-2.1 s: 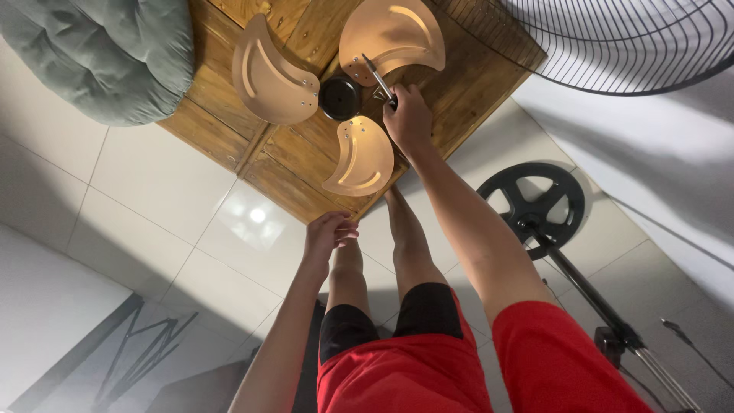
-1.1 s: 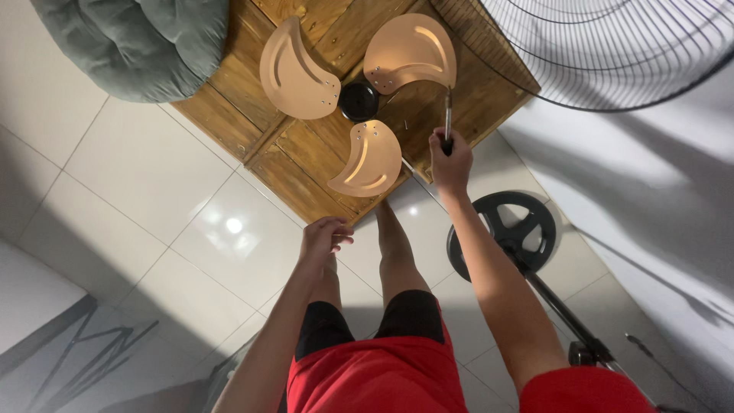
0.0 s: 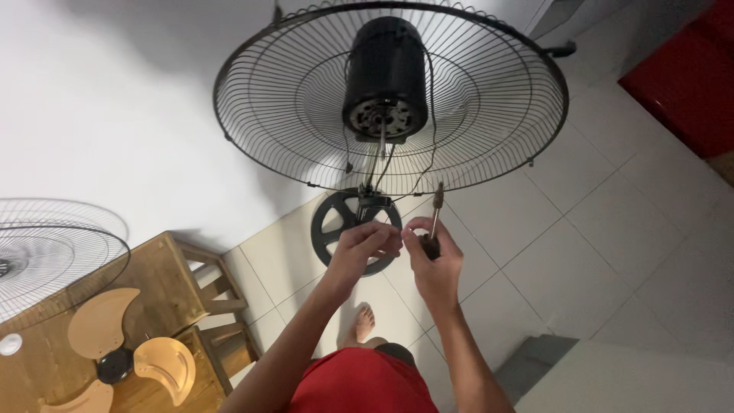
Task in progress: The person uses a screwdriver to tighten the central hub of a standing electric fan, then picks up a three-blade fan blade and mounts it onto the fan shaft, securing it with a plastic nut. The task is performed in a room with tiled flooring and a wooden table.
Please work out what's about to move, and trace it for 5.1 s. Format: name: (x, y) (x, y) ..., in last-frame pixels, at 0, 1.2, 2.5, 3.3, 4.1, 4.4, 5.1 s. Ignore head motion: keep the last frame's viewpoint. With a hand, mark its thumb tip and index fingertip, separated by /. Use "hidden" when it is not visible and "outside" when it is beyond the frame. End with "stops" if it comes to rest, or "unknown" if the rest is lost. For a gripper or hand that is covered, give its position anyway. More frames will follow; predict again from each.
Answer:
black-handled screwdriver: (435, 224) (443, 132) (433, 114) (437, 116) (432, 109) (428, 117) (408, 155)
black wire rear fan grille: (388, 115) (394, 96) (380, 82) (381, 80) (374, 79) stops
left hand: (382, 230)/(397, 233) (369, 114)/(395, 123) (402, 111)/(411, 121) (400, 108)/(413, 120) (397, 111)/(410, 118) (396, 113)/(407, 115) (400, 111)/(406, 113)
right hand: (405, 232)/(410, 227) (420, 140)/(421, 134) (410, 116)/(412, 111) (414, 113)/(415, 108) (406, 110)/(408, 107) (405, 125)/(422, 113) (402, 175)/(412, 147)

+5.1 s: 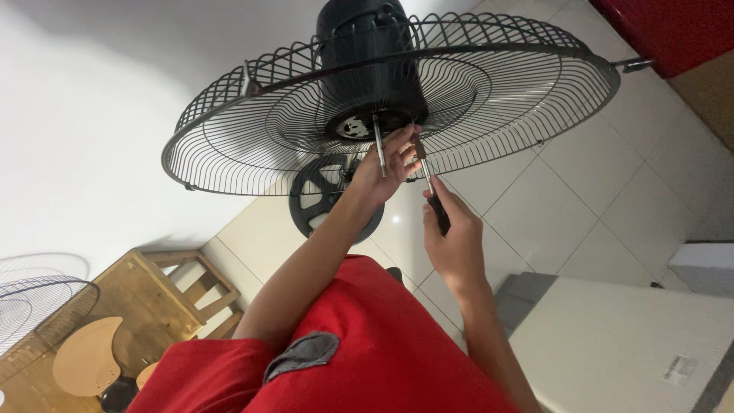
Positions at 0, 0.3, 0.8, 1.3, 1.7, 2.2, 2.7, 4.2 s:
left hand: (406, 132)/(412, 132) (407, 130)/(414, 134) (410, 130)/(416, 132) (409, 130)/(416, 132) (412, 129)/(420, 132) (417, 136)/(432, 136) (414, 134)/(423, 137) (415, 130)/(425, 136)
right hand: (428, 208)/(432, 177) (427, 207)/(433, 176) (428, 205)/(434, 174) (437, 203)/(431, 179) (441, 196)/(429, 186) (446, 197)/(437, 203) (431, 208)/(428, 209) (440, 209)/(425, 214)

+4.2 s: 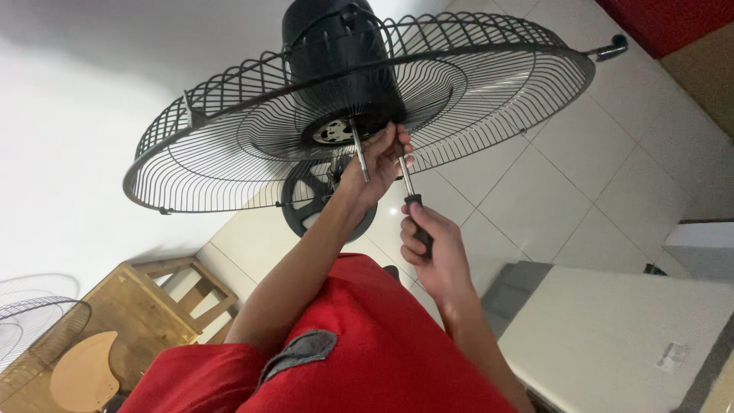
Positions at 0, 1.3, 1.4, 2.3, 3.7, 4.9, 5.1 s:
black-handled screwdriver: (412, 195) (409, 193) (409, 193) (410, 187) (417, 191) (417, 178) (417, 174)
small metal screw: hidden hidden hidden (391, 118) (398, 122) (400, 103) (400, 103)
left hand: (388, 128)/(398, 132) (383, 126)/(392, 131) (383, 126)/(394, 131) (384, 129)/(396, 130) (392, 133)/(402, 136) (407, 157)/(425, 165) (416, 152)/(428, 163)
right hand: (417, 205)/(403, 211) (437, 194)/(398, 201) (400, 220)/(411, 211) (429, 198)/(400, 197) (420, 211)/(412, 213) (439, 184)/(414, 194) (422, 203)/(423, 200)

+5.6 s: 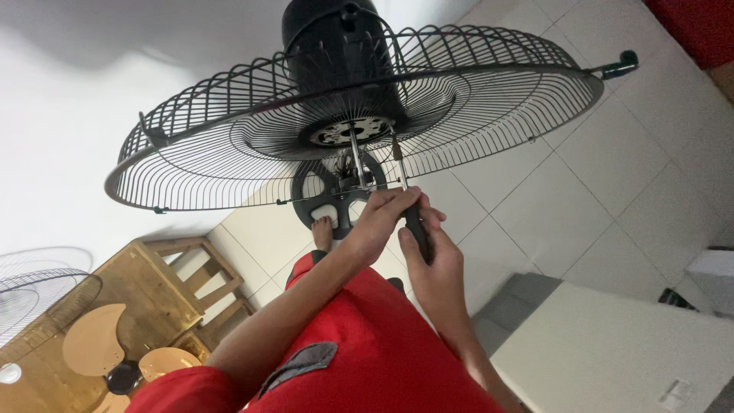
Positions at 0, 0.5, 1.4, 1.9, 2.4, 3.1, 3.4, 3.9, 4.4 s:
black-handled screwdriver: (407, 195) (423, 190) (422, 205) (438, 207) (385, 173) (444, 162) (427, 164) (419, 163) (420, 169)
left hand: (413, 187)/(426, 209) (422, 197)/(440, 197) (423, 214)/(422, 203) (461, 262)/(446, 257) (546, 293)/(560, 271) (410, 174)/(408, 195) (417, 160)/(438, 168) (413, 166)/(433, 176) (420, 171)/(435, 178)
right hand: (405, 229)/(417, 207) (421, 222)/(420, 232) (434, 242)/(451, 222) (422, 249)/(440, 220) (412, 237)/(417, 235) (444, 196)/(462, 177) (428, 194)/(442, 170) (425, 189)/(419, 187) (421, 196)/(419, 205)

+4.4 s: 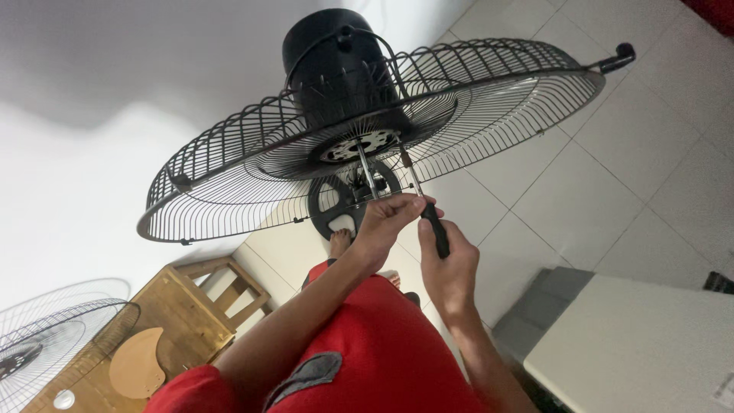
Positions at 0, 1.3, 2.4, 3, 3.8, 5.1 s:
black-handled screwdriver: (421, 197) (432, 196) (427, 200) (437, 208) (428, 196) (444, 194)
black wire rear fan grille: (362, 137) (370, 140) (366, 139) (367, 153) (362, 134) (386, 140)
left hand: (421, 201)/(437, 203) (372, 175)/(394, 171) (363, 181)/(385, 183) (420, 193)/(442, 191) (361, 150)/(379, 156) (385, 152)/(405, 157)
right hand: (425, 224)/(424, 232) (437, 222)/(438, 223) (435, 218)/(422, 227) (438, 232)/(442, 230) (430, 213)/(424, 220) (449, 212)/(449, 210)

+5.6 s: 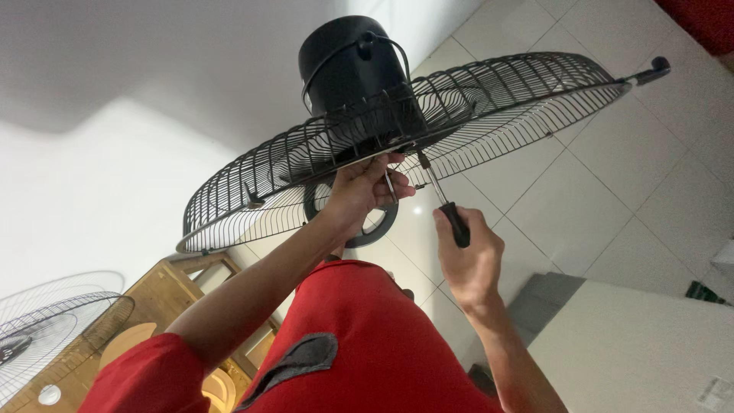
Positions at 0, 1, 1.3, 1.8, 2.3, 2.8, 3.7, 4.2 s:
right hand: (441, 213)/(450, 210) (447, 218)/(466, 213) (452, 207)/(446, 222) (446, 215)/(444, 226) (444, 217)/(454, 214) (439, 215)/(444, 215) (464, 199)/(443, 212) (438, 212)/(432, 220)

